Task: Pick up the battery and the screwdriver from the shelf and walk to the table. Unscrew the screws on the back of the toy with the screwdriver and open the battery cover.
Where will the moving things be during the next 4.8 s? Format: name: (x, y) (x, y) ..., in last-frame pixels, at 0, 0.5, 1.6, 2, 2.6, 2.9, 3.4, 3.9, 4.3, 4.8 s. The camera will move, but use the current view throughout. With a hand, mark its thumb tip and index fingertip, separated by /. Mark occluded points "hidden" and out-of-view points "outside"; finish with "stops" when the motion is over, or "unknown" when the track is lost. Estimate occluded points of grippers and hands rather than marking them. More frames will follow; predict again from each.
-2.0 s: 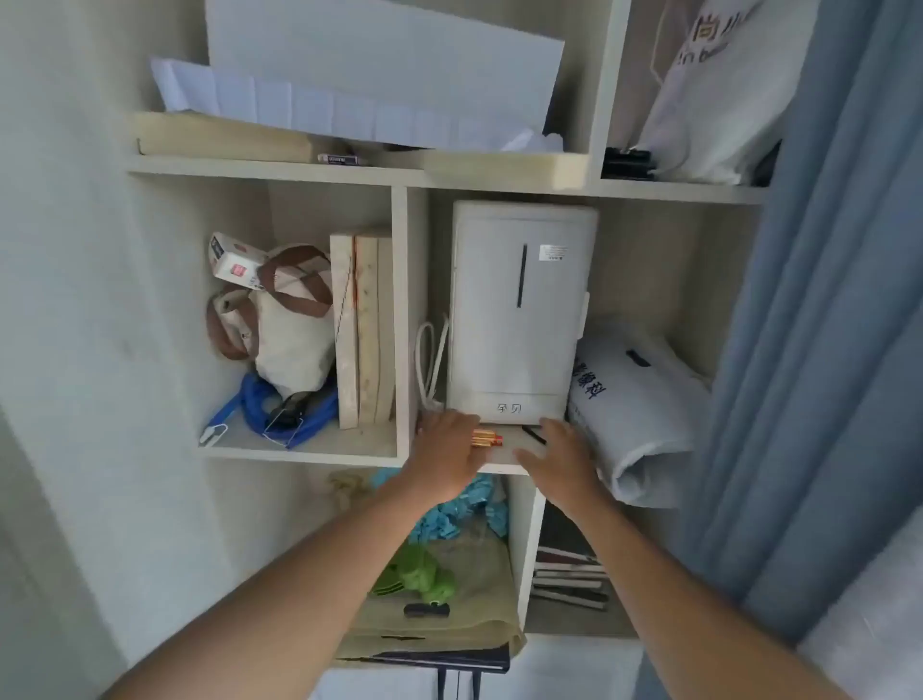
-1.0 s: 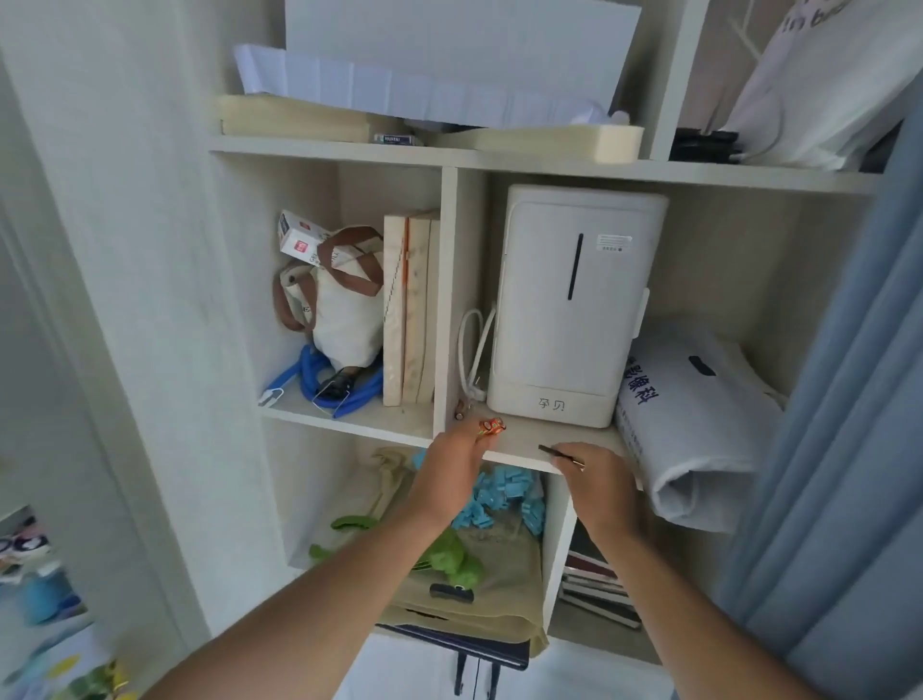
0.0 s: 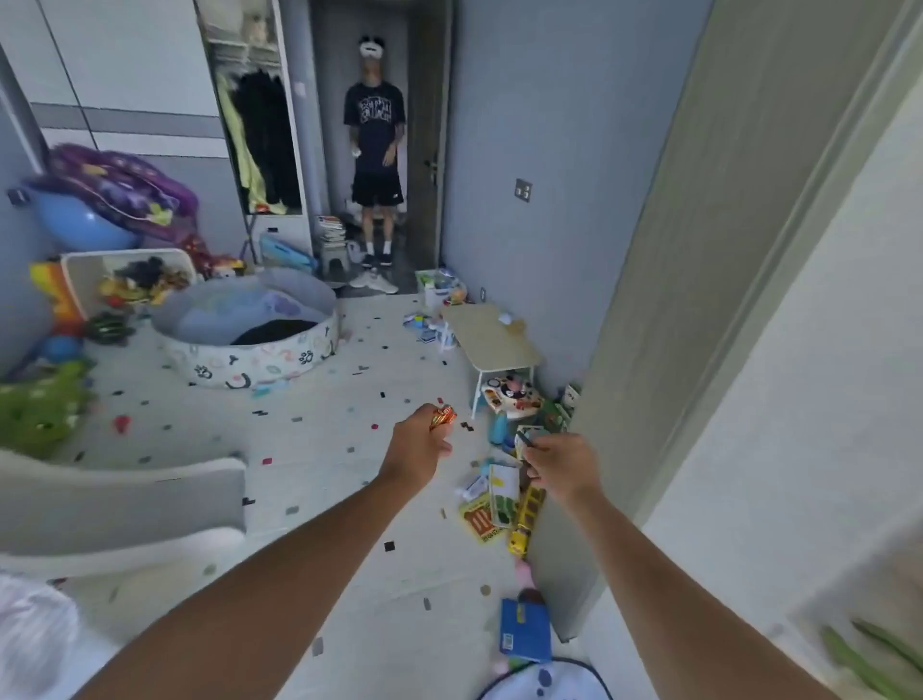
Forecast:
small black screwdriver: (526, 440) (454, 358) (451, 275) (460, 266) (481, 286) (488, 307) (495, 319) (498, 321) (497, 316) (503, 308)
orange AA battery: (443, 413) (394, 354) (423, 266) (439, 261) (469, 277) (480, 304) (487, 315) (487, 318) (484, 313) (489, 301)
orange AA battery: (446, 417) (397, 360) (425, 273) (440, 269) (468, 286) (479, 312) (486, 324) stops
orange AA battery: (440, 421) (393, 363) (423, 275) (438, 270) (467, 287) (478, 313) (485, 325) stops
left hand: (442, 427)/(448, 430) (395, 368)/(397, 366) (422, 274)/(421, 276) (438, 268)/(438, 270) (466, 284)/(466, 286) (476, 309)/(478, 311) (487, 316)/(488, 324) (482, 325)/(492, 326) (482, 321)/(493, 323) (501, 312)/(508, 305)
right hand: (529, 454)/(526, 467) (457, 366)/(452, 375) (450, 281)/(451, 284) (459, 271)/(457, 268) (479, 286)/(479, 288) (486, 307)/(486, 308) (494, 319)/(495, 319) (496, 320)/(498, 320) (497, 315)/(499, 314) (503, 308)/(504, 307)

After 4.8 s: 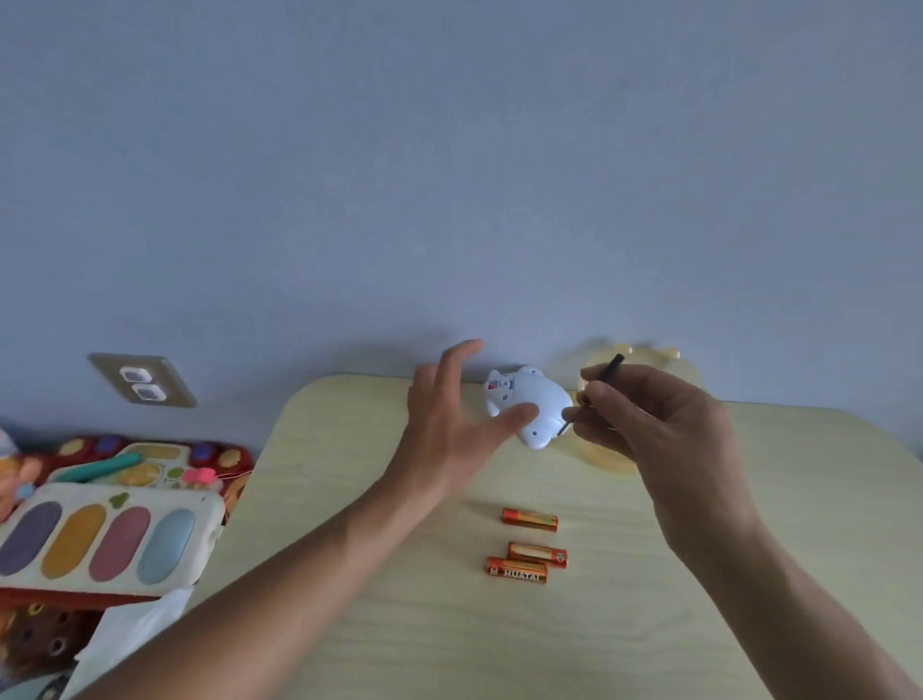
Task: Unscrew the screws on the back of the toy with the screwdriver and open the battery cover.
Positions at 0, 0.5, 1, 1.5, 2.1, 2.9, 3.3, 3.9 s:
small black screwdriver: (596, 387) (529, 350) (513, 345) (517, 348) (510, 364) (526, 347) (526, 353) (618, 511)
left hand: (537, 412)/(496, 344) (550, 410)/(521, 372) (511, 374)/(495, 333) (512, 328)/(523, 318) (520, 333)/(535, 323) (537, 339)/(537, 324) (538, 436)/(509, 369) (539, 422)/(521, 373)
right hand: (596, 387)/(586, 379) (533, 351)/(523, 339) (514, 340)/(501, 344) (510, 351)/(510, 352) (510, 357)/(503, 352) (519, 352)/(509, 352) (525, 352)/(512, 352) (620, 530)/(608, 503)

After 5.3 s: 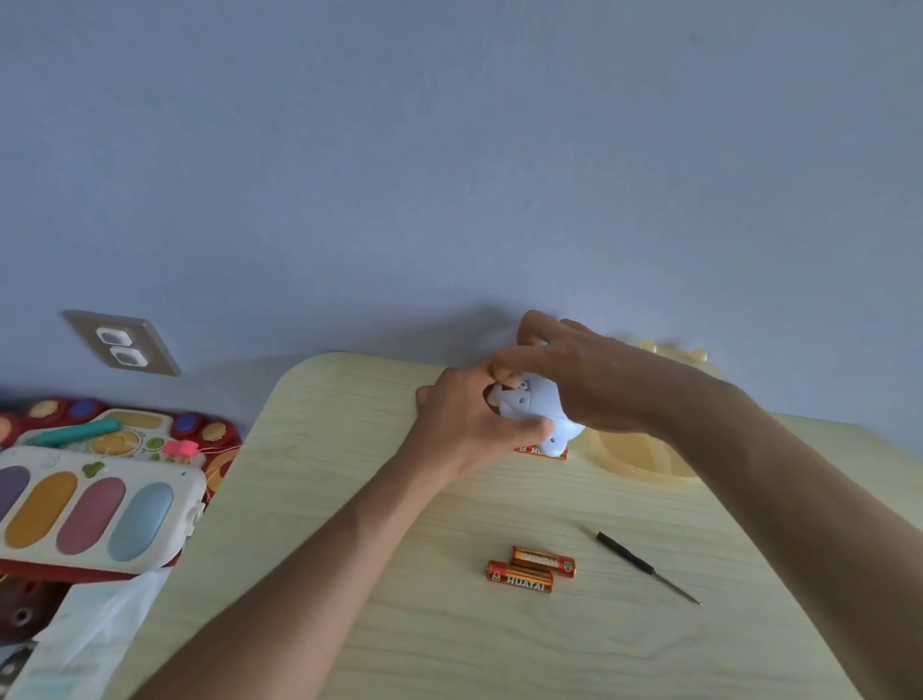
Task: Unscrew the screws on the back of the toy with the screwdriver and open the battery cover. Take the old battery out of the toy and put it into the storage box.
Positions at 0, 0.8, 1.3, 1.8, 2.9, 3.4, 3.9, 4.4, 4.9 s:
light blue battery cover: (545, 398) (558, 392) (555, 392) (555, 371) (715, 571) stops
dark blue AA battery: hidden hidden hidden hidden (532, 389) (540, 388) (541, 384) (628, 393) (627, 450)
left hand: (553, 425)/(521, 391) (555, 428)/(537, 376) (550, 430)/(537, 374) (550, 430)/(538, 370) (515, 441)/(522, 376) (516, 429)/(513, 381) (522, 429)/(523, 374) (530, 435)/(530, 373) (534, 435)/(527, 373)
right hand: (586, 378)/(505, 380) (555, 424)/(521, 369) (549, 427)/(523, 366) (551, 400)/(538, 350) (574, 417)/(557, 404) (562, 388)/(505, 378) (528, 386)/(521, 379) (630, 371)/(640, 368) (619, 424)/(628, 432)

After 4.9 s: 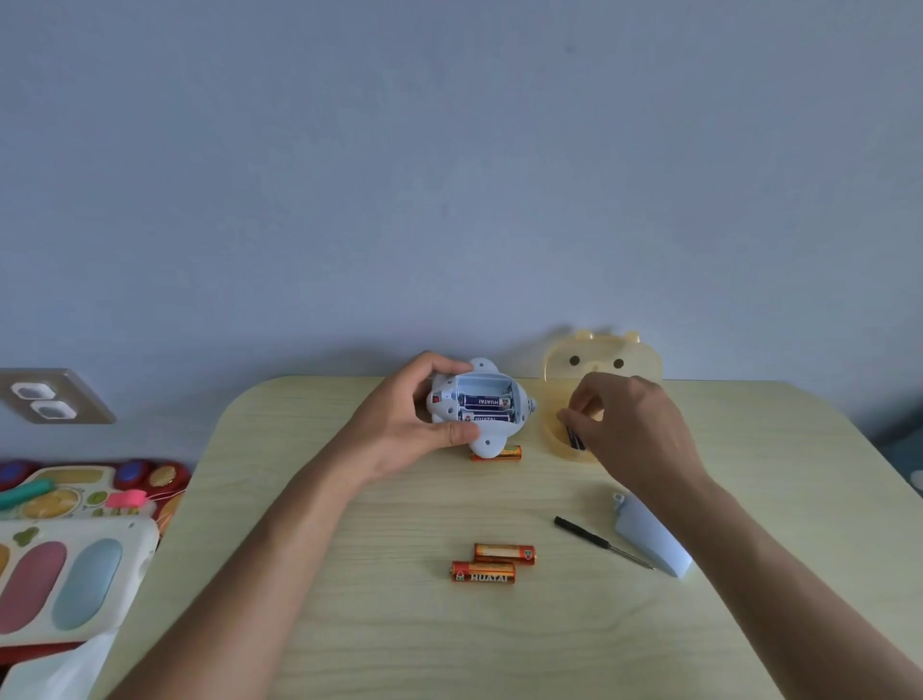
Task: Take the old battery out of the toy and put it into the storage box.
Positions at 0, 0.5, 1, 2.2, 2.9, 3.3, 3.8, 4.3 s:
dark blue AA battery: (486, 401) (484, 397) (484, 399) (488, 400) (495, 386) (583, 394) (578, 434) hidden
left hand: (484, 433)/(472, 374) (476, 427)/(462, 370) (486, 432)/(506, 390) (498, 398)/(482, 381) (495, 395)/(485, 382) (492, 424)/(474, 360) (490, 433)/(467, 365) (486, 434)/(467, 367)
right hand: (565, 411)/(574, 417) (474, 456)/(497, 367) (480, 457)/(496, 374) (473, 460)/(492, 379) (512, 383)/(501, 381) (603, 369)/(580, 366) (576, 410)/(570, 410) (530, 406)/(513, 388)

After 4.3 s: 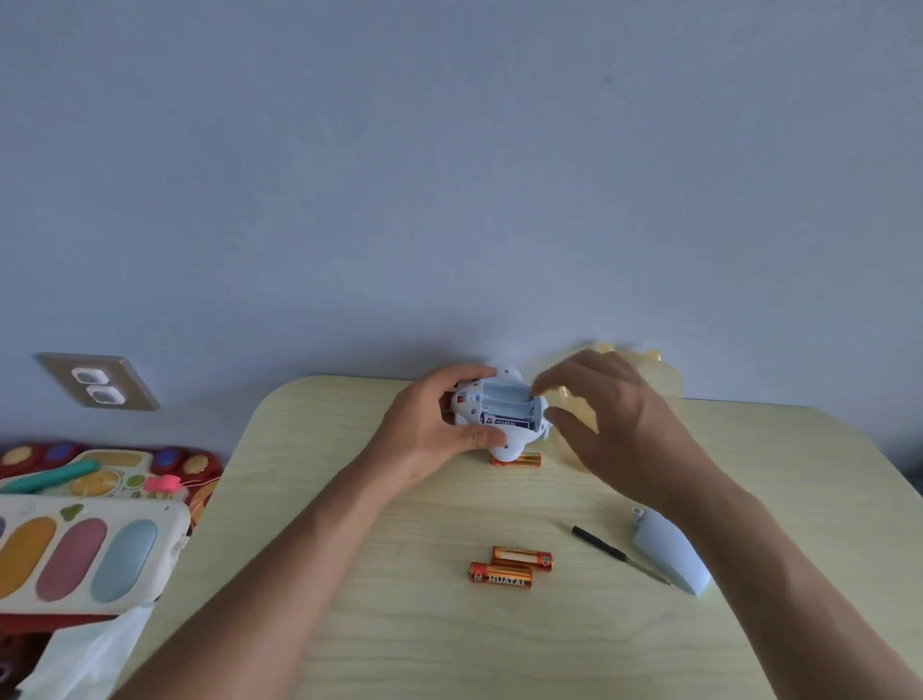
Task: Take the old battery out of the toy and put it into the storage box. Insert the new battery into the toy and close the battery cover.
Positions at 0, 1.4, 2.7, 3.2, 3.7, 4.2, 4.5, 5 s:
light blue animal toy: (499, 411) (498, 412) (511, 410) (540, 405) (522, 399) (522, 399) (522, 399) (525, 407)
dark blue AA battery: (506, 421) (500, 417) (595, 447) (611, 447) (611, 447) hidden hidden hidden
yellow bear-face storage box: (620, 404) (620, 404) (620, 404) (620, 404) (652, 423) (671, 442) (663, 441) (650, 435)
left hand: (510, 439)/(493, 374) (502, 445)/(496, 377) (513, 443)/(494, 374) (576, 427)/(542, 344) (602, 468)/(605, 342) (635, 436)/(626, 417) (618, 431)/(622, 419) (534, 429)/(503, 358)
right hand: (554, 414)/(538, 395) (498, 421)/(492, 409) (591, 430)/(593, 432) (649, 470)/(692, 380) (657, 487)/(695, 390) (684, 431)/(681, 417) (676, 437)/(679, 419) (632, 440)/(636, 419)

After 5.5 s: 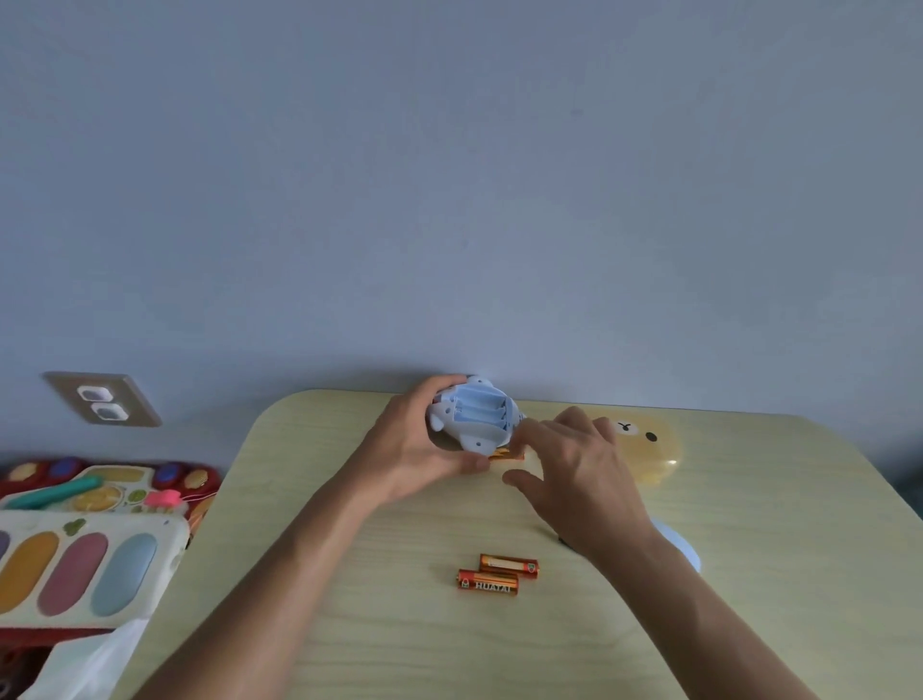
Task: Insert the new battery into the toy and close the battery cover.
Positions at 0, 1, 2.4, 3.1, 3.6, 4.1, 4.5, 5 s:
orange AA battery: (505, 453) (500, 388) (481, 405) (488, 405) (488, 405) (481, 400) stops
orange AA battery: (509, 566) (509, 566) (509, 566) (509, 566) (506, 518) (495, 406) (492, 416) (488, 417)
right hand: (511, 492)/(523, 458) (508, 397)/(494, 373) (485, 408)/(474, 402) (517, 565)/(494, 540) (525, 529)/(514, 513) (516, 413)/(503, 403) (508, 419)/(496, 409) (499, 415)/(488, 412)

